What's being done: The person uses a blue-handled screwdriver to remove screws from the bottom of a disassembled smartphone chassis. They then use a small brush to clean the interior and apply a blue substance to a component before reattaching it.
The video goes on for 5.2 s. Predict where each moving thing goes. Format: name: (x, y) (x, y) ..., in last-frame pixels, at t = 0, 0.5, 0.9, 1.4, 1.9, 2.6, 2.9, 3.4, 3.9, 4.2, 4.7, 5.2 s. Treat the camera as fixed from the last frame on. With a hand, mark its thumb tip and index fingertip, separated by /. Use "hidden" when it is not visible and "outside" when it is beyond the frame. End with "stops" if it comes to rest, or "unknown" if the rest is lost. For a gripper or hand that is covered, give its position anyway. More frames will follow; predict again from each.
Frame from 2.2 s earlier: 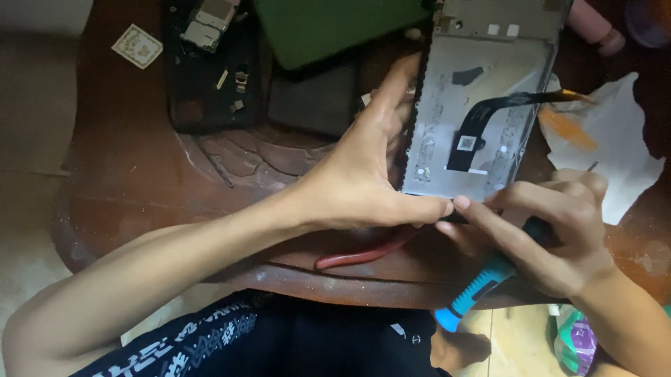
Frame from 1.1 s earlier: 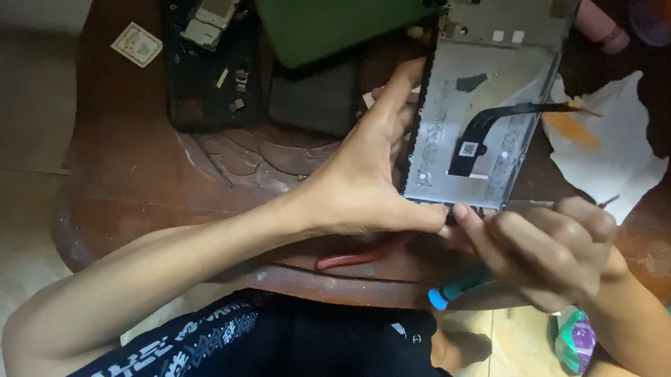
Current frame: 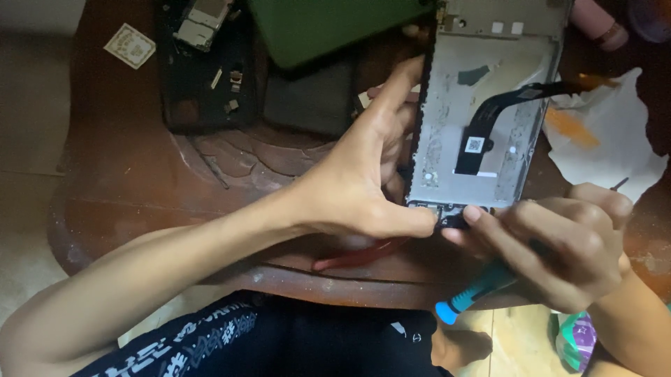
smartphone chassis with flex cable: (485, 103) (480, 107) (481, 109) (477, 108) (480, 112) (479, 110) (485, 112) (482, 110) (480, 105) (478, 103) (474, 82) (469, 90)
blue-handled screwdriver: (503, 270) (564, 275) (658, 168) (648, 171) (630, 196) (620, 198) (612, 203) (540, 261) (531, 266) (664, 166) (656, 148) (638, 156)
left hand: (442, 216)/(449, 63) (442, 214)/(445, 64) (442, 218)/(444, 67) (440, 214)/(440, 67) (444, 214)/(448, 70) (451, 212)/(456, 81) (462, 210)/(467, 74) (450, 196)/(463, 72) (446, 189)/(456, 68) (446, 191)/(449, 65) (452, 193)/(448, 45) (439, 195)/(445, 51)
right hand: (452, 230)/(474, 208) (501, 261)/(530, 203) (640, 139)/(648, 129) (664, 206)/(628, 132) (610, 204)/(592, 140) (584, 201)/(576, 145) (573, 202)/(566, 155) (448, 230)/(466, 189) (452, 227)/(478, 186) (577, 157)/(623, 99) (579, 145)/(642, 58) (571, 150)/(624, 69)

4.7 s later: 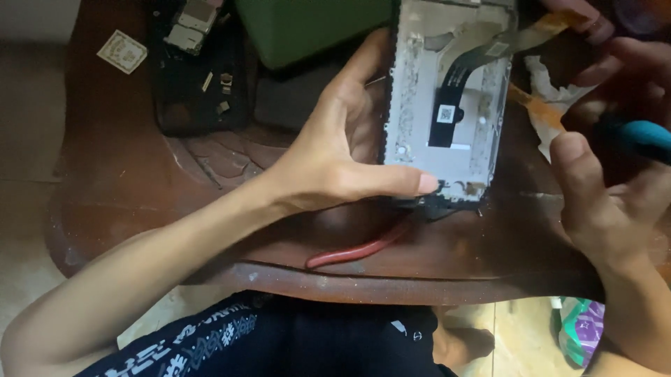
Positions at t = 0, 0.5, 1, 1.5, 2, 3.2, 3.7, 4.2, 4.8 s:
smartphone chassis with flex cable: (451, 75) (448, 84) (452, 88) (453, 93) (452, 91) (460, 90) stops
blue-handled screwdriver: (631, 136) (616, 144) (600, 153) (588, 158) (582, 160) (566, 159) (566, 148) (583, 150) (599, 37)
left hand: (432, 185)/(426, 41) (422, 188)/(424, 47) (426, 193)/(424, 55) (426, 196)/(432, 66) (428, 191)/(433, 64) (425, 137)/(439, 60) (426, 138)/(438, 53) stops
right hand: (559, 135)/(614, 48) (552, 141)/(599, 60) (541, 149)/(585, 71) (531, 150)/(577, 74) (529, 152)/(576, 77) (520, 153)/(562, 83) (525, 143)/(563, 79) (497, 185)/(546, 110) (583, 66)/(578, 15)

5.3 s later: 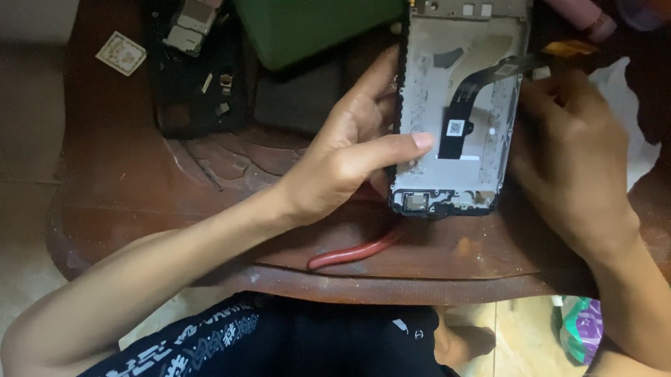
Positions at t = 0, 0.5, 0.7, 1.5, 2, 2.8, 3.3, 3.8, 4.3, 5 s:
smartphone chassis with flex cable: (461, 86) (461, 87) (462, 86) (463, 88) (432, 57) (414, 50) (410, 50) (401, 52) (414, 60) (414, 60)
left hand: (428, 138)/(435, 53) (427, 138)/(436, 54) (427, 139)/(438, 54) (428, 140)/(440, 54) (420, 155)/(398, 22) (381, 55)/(390, 1) (377, 60)/outside (369, 54)/outside (389, 61)/(399, 16) (381, 58)/(400, 18)
right hand: (509, 121)/(511, 87) (492, 136)/(509, 105) (491, 138)/(507, 104) (541, 104)/(550, 63) (618, 114)/(607, 90) (477, 162)/(466, 146) (591, 78)/(601, 57) (536, 130)/(557, 92) (443, 189)/(429, 158) (432, 184)/(430, 173)

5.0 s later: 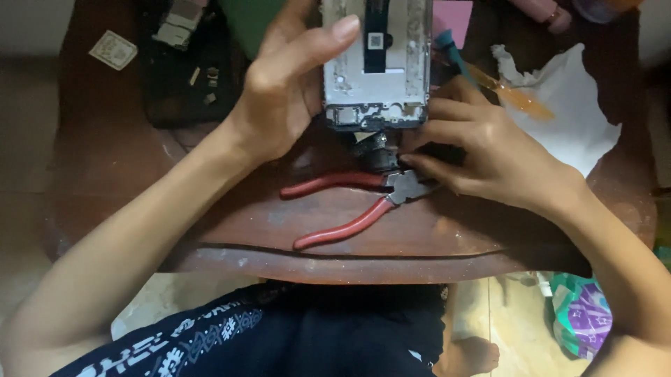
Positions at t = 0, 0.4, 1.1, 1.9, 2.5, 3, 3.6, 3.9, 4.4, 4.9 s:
smartphone chassis with flex cable: (376, 37) (362, 34) (365, 31) (357, 27) (341, 27) (346, 25) (355, 27) (369, 35) stops
small blue circuit board: (372, 145) hidden hidden hidden (367, 177) (377, 225) (484, 247) (440, 128) (422, 137) (420, 132)
left hand: (346, 33)/(362, 1) (342, 20)/(355, 10) (350, 28)/outside (328, 6)/outside (323, 7)/outside (327, 12)/outside (343, 30)/outside (374, 67)/outside (383, 86)/outside (386, 96)/outside
right hand: (407, 161)/(404, 151) (390, 150)/(377, 133) (367, 143)/(357, 98) (387, 135)/(403, 142) (382, 171)/(408, 173) (385, 222)/(402, 227) (504, 244)/(517, 232) (452, 149)/(460, 132) (438, 145)/(459, 145) (439, 138)/(458, 141)

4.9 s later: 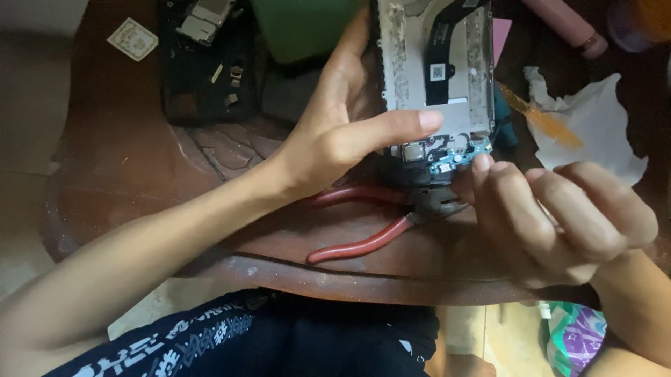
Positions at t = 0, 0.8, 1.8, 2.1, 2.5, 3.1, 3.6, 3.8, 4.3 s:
smartphone chassis with flex cable: (435, 59) (438, 51) (430, 75) (406, 80) (409, 87) (416, 99) (427, 106) stops
small blue circuit board: (458, 156) (465, 141) (592, 91) (656, 34) outside (550, 70) (562, 81) (560, 80) (563, 44)
left hand: (434, 118)/(422, 8) (440, 162)/outside (433, 121)/(421, 34) (413, 125)/(393, 37) (419, 122)/(405, 24) (422, 125)/(397, 40) (573, 115)/(536, 77) (606, 95)/(572, 82) (571, 42)/(570, 19)
right hand: (481, 165)/(498, 169) (480, 150)/(496, 155) (590, 103)/(619, 100) outside outside (569, 81)/(581, 104) (568, 88)/(564, 105) (565, 85)/(559, 104) (566, 89)/(558, 84)

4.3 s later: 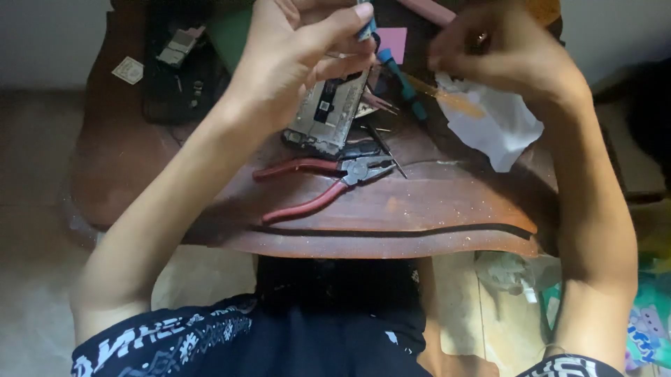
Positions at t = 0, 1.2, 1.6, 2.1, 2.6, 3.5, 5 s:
small blue circuit board: (366, 21) (368, 88) (362, 92) (360, 91) (361, 86) (353, 76) (344, 69)
orange toothbrush: (440, 96) (465, 54) (445, 79) (442, 81) (438, 85) (430, 85) (417, 77)
left hand: (365, 18)/(368, 7) (372, 105)/(359, 75) (364, 93)/(335, 46) (364, 89)/(326, 31) (365, 95)/(335, 33) (349, 68)/(350, 64) (342, 82)/(343, 6)
right hand: (436, 67)/(432, 65) (475, 69)/(478, 41) (457, 92)/(435, 81) (455, 95)/(441, 88) (450, 94)/(436, 92) (439, 103)/(431, 103) (427, 93)/(406, 106)

